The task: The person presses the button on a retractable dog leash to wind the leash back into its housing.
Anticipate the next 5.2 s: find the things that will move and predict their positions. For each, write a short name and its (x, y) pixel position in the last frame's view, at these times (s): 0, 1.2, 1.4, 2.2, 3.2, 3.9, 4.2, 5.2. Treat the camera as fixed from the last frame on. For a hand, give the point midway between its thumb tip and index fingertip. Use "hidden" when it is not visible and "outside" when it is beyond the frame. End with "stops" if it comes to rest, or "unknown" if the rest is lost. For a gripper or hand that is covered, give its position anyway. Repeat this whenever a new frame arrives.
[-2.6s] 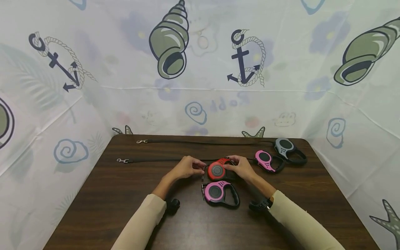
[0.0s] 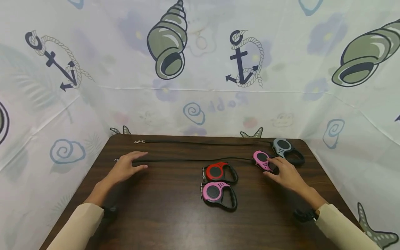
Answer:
pink retractable dog leash: (266, 162) (265, 162) (265, 162) (265, 160) (270, 160) (275, 166) (277, 166) (278, 168)
left hand: (142, 160) (126, 161) (126, 162) (126, 159) (123, 158) stops
right hand: (260, 167) (260, 165) (260, 165) (261, 162) (266, 156) (275, 155) (276, 156) (276, 158)

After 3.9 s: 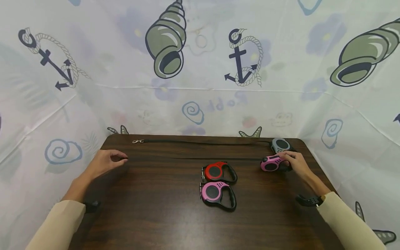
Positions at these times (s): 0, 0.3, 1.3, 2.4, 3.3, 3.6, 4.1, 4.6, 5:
pink retractable dog leash: (275, 163) (276, 164) (278, 166) (271, 165) (261, 164) (258, 163) (254, 164) (251, 165) (247, 167)
left hand: (122, 159) (121, 159) (120, 159) (129, 157) (138, 158) (142, 157) (149, 157) (156, 160) (161, 161)
right hand: (273, 153) (275, 154) (275, 156) (268, 157) (258, 157) (255, 156) (251, 158) (247, 159) (243, 162)

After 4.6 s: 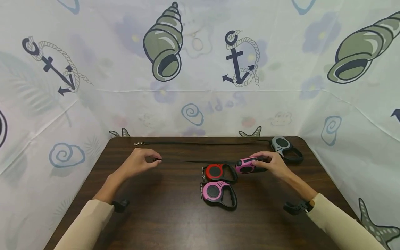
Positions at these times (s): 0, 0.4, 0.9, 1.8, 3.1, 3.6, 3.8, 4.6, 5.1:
pink retractable dog leash: (250, 165) (246, 168) (240, 169) (226, 170) (213, 170) (208, 170) (205, 169) (189, 170) (184, 171)
left hand: (156, 161) (161, 163) (168, 164) (179, 169) (193, 168) (188, 167) (185, 166) (170, 167) (165, 167)
right hand: (247, 160) (242, 162) (236, 163) (222, 164) (209, 164) (204, 162) (200, 161) (185, 161) (179, 163)

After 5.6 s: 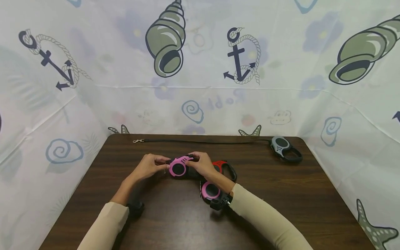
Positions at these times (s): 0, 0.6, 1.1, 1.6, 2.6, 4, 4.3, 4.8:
left hand: (165, 163) (167, 161) (167, 163) (164, 160) (141, 145) (144, 144) (142, 145) (140, 150)
right hand: (180, 159) (183, 159) (184, 162) (187, 160) (230, 154) (274, 154) (274, 154) (278, 157)

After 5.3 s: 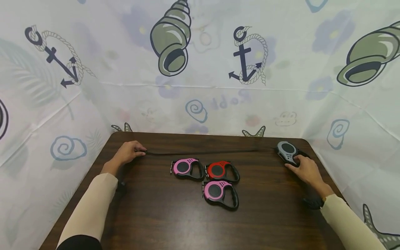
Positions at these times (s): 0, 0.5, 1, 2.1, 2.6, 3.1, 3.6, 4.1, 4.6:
gray retractable dog leash: (291, 153) (292, 153) (294, 154) (298, 161) (301, 164) (304, 164) (300, 165) (295, 164) (289, 164)
left hand: (141, 152) (139, 151) (137, 148) (126, 147) (122, 149) (121, 150) (124, 151) (125, 151) (130, 151)
right hand: (285, 162) (288, 161) (293, 158) (294, 153) (300, 153) (301, 153) (298, 153) (292, 155) (286, 155)

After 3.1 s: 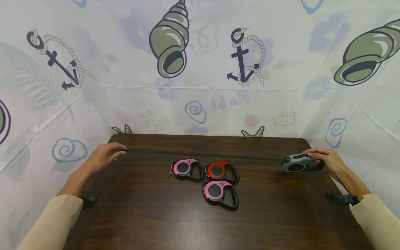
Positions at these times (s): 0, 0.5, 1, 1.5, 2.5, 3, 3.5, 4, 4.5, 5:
gray retractable dog leash: (301, 162) (298, 163) (292, 163) (287, 163) (275, 167) (271, 167) (266, 168) (261, 167) (255, 170) (246, 175)
left hand: (121, 151) (124, 152) (125, 152) (130, 152) (139, 156) (146, 157) (150, 158) (156, 160) (163, 162) (167, 166)
right hand: (299, 152) (296, 153) (291, 154) (284, 154) (272, 158) (268, 159) (264, 159) (259, 159) (253, 161) (246, 167)

